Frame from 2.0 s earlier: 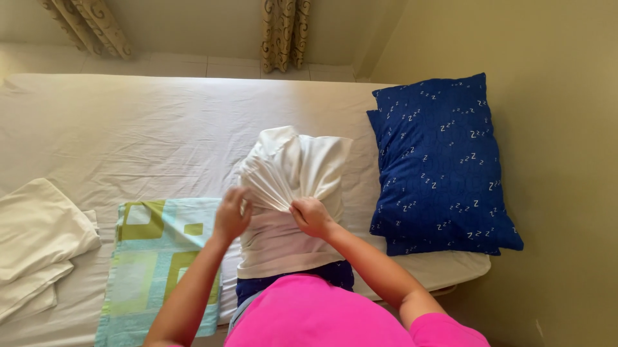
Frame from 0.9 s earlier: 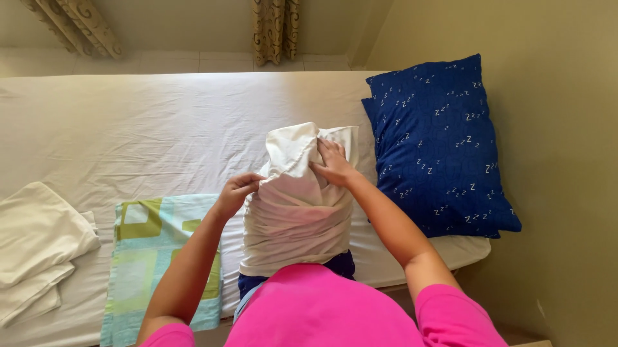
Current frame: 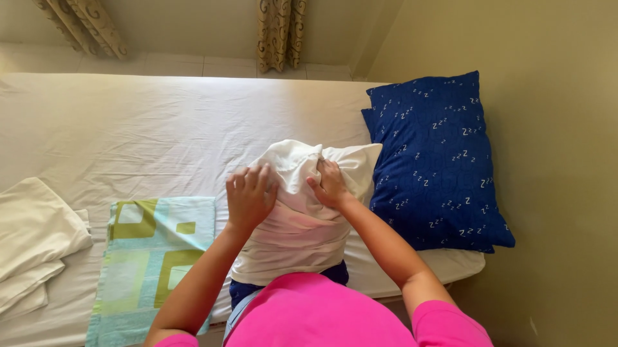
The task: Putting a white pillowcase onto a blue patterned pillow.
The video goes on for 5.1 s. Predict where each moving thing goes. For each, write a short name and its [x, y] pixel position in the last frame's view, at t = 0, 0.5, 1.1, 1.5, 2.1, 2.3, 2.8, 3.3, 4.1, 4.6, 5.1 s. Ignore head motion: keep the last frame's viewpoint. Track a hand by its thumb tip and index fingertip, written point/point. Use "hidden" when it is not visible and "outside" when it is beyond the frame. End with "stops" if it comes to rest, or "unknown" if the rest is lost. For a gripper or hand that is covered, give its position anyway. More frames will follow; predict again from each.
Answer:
white pillowcase: [297, 209] [295, 209] [294, 208] [293, 203] [296, 203] [297, 206] [292, 200] [293, 207] [291, 207] [288, 198] [284, 198]
left hand: [273, 180]/[263, 166] [247, 172]/[237, 180] [226, 183]/[222, 194] [240, 198]/[236, 202] [255, 187]/[255, 184] [261, 216]/[263, 214] [253, 182]/[249, 172] [261, 188]/[259, 188] [257, 187]/[258, 179] [267, 203]/[261, 195] [257, 211]/[258, 206]
right hand: [307, 176]/[309, 162] [306, 181]/[309, 163] [331, 151]/[320, 159] [321, 139]/[321, 159] [308, 153]/[316, 159] [310, 148]/[322, 155] [300, 165]/[313, 155] [292, 172]/[291, 162] [291, 161]/[294, 160] [288, 146]/[289, 144] [271, 196]/[261, 186]

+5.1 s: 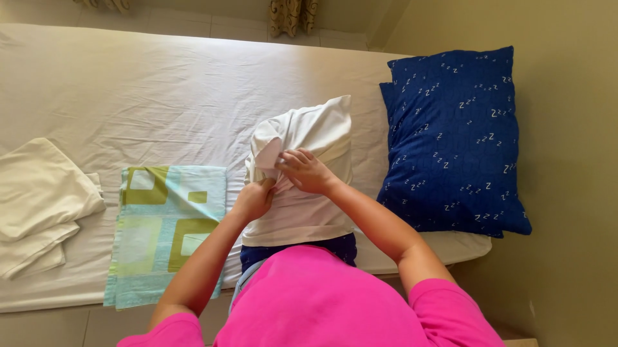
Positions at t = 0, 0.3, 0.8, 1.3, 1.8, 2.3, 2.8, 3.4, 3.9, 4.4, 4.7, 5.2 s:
white pillowcase: [301, 176] [304, 173] [310, 181] [309, 185] [323, 192] [327, 188] [324, 185] [322, 186] [318, 189] [318, 188] [318, 186] [315, 180]
blue patterned pillow: [299, 245] [303, 244] [307, 244] [305, 240] [310, 239] [310, 239] [308, 235] [308, 237] [306, 242] stops
left hand: [274, 189]/[274, 184] [279, 193]/[282, 187] [291, 217]/[294, 211] [254, 121]/[257, 126] [284, 139]/[283, 146] [280, 155]/[273, 155] [269, 136]/[264, 144] [269, 155]/[268, 156] [261, 165]/[261, 167] [272, 171]/[271, 167] [273, 181]/[274, 172] [267, 191]/[268, 185]
right hand: [288, 174]/[278, 164] [263, 166]/[255, 150] [300, 122]/[309, 121] [327, 135]/[328, 137] [334, 157]/[334, 162] [343, 150]/[340, 156] [352, 153]/[352, 159] [321, 150]/[326, 156] [323, 141]/[328, 153] [325, 147]/[330, 148] [320, 160]/[323, 139] [321, 142]/[322, 138]

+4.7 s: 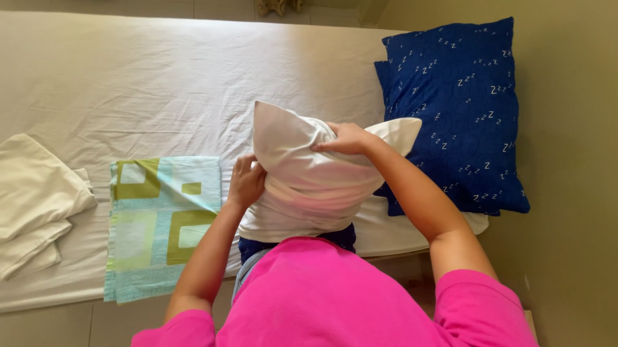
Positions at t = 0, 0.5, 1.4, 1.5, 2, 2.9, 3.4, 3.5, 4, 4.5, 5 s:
white pillowcase: [311, 176] [307, 170] [302, 171] [300, 169] [283, 158] [282, 163] [280, 169] [279, 170] [277, 162] [281, 166] [280, 166]
blue patterned pillow: [299, 238] [299, 234] [304, 234] [303, 233] [311, 228] [312, 232] [311, 230] [310, 228] [305, 228] stops
left hand: [264, 171]/[266, 162] [258, 181]/[259, 176] [255, 183]/[262, 176] [251, 181]/[258, 175] [314, 164]/[317, 145] [297, 163]/[295, 151] [295, 119]/[284, 122] [291, 119]/[280, 123] [286, 139]/[290, 134] [290, 144]/[291, 137] [299, 123]/[294, 116]
right hand: [313, 150]/[316, 127] [314, 131]/[315, 126] [317, 115]/[325, 113] [333, 110]/[340, 111] [342, 108]/[329, 111] [323, 152]/[317, 143] [318, 162]/[318, 158] [316, 160]/[317, 157] [315, 163]/[311, 157] [315, 115]/[311, 105] [317, 128]/[311, 123]

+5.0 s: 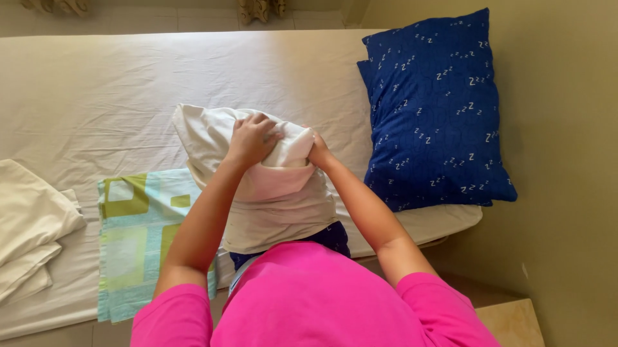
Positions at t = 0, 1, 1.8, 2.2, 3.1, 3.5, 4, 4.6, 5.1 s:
white pillowcase: [266, 176] [270, 153] [279, 162] [277, 161] [276, 165] [279, 166] [268, 175] [269, 157] [279, 164]
blue patterned pillow: [297, 240] [290, 235] [297, 242] [299, 241] [300, 239] [298, 239] [298, 239] [296, 240] [302, 257]
left hand: [278, 132]/[273, 125] [275, 177]/[273, 161] [290, 191]/[287, 182] [280, 164]/[279, 161] [276, 205]/[269, 204] [250, 195]/[240, 188] [234, 209]/[231, 199] [260, 229]/[255, 209] [266, 231]/[264, 230]
right hand: [301, 135]/[294, 130] [305, 163]/[305, 154] [305, 195]/[305, 189] [304, 187]/[305, 185] [322, 179]/[323, 171] [322, 190]/[321, 182] [319, 208]/[316, 201] [311, 211]/[310, 198] [316, 226]/[315, 218]

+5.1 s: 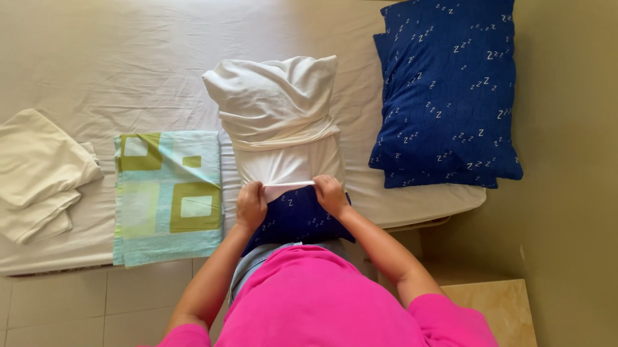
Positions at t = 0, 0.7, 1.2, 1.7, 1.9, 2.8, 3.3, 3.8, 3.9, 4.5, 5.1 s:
white pillowcase: [280, 123] [271, 141] [275, 128] [269, 128] [281, 125] [268, 119] [265, 136] [290, 115] [289, 136] [284, 132] [297, 125]
blue patterned pillow: [295, 217] [299, 237] [299, 222] [297, 219] [298, 216] [294, 203] [292, 233] [309, 215] [306, 220] [305, 217] [324, 221]
left hand: [262, 188]/[261, 187] [284, 221]/[277, 213] [279, 190]/[279, 175] [273, 202]/[274, 184] [262, 192]/[257, 178] [241, 195]/[247, 178] [316, 191]/[316, 164] [249, 173]/[248, 160] [238, 187]/[241, 177] [286, 168]/[284, 167] [297, 191]/[293, 185]
right hand: [312, 189]/[312, 181] [312, 215]/[316, 213] [309, 184]/[307, 175] [305, 196]/[312, 191] [311, 191]/[312, 176] [336, 175]/[333, 165] [315, 187]/[315, 181] [293, 165]/[284, 157] [307, 165]/[301, 144] [321, 167]/[323, 165] [314, 193]/[316, 184]

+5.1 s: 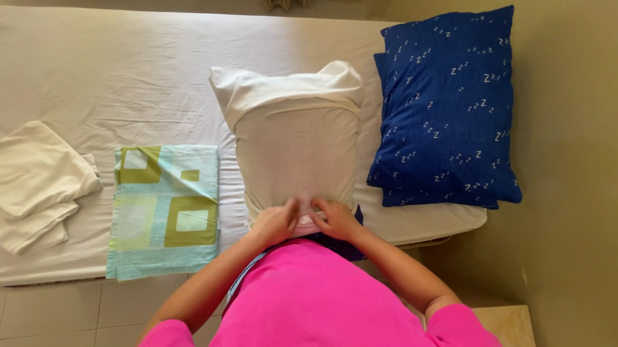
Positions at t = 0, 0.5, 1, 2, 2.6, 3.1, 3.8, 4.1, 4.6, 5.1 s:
white pillowcase: [295, 145] [285, 143] [290, 133] [298, 148] [303, 177] [314, 183] [319, 192] [314, 190] [312, 190] [318, 182]
blue patterned pillow: [323, 241] [305, 226] [308, 213] [308, 230] [313, 266] [338, 268] [340, 275] [337, 274] [339, 272] [339, 268]
left hand: [296, 211]/[292, 204] [287, 169]/[283, 161] [291, 139]/[295, 134] [292, 172]/[294, 162] [297, 206]/[299, 197] [316, 204]/[318, 202] [306, 223]/[303, 211] [299, 210]/[296, 211] [319, 233]/[307, 215] [312, 232]/[309, 223]
right hand: [312, 213]/[315, 203] [304, 166]/[306, 163] [309, 145]/[301, 132] [296, 195]/[302, 190] [310, 227]/[312, 223] [335, 197]/[331, 187] [331, 227]/[324, 209] [329, 218]/[328, 213] [333, 230]/[327, 213] [332, 222]/[327, 215]

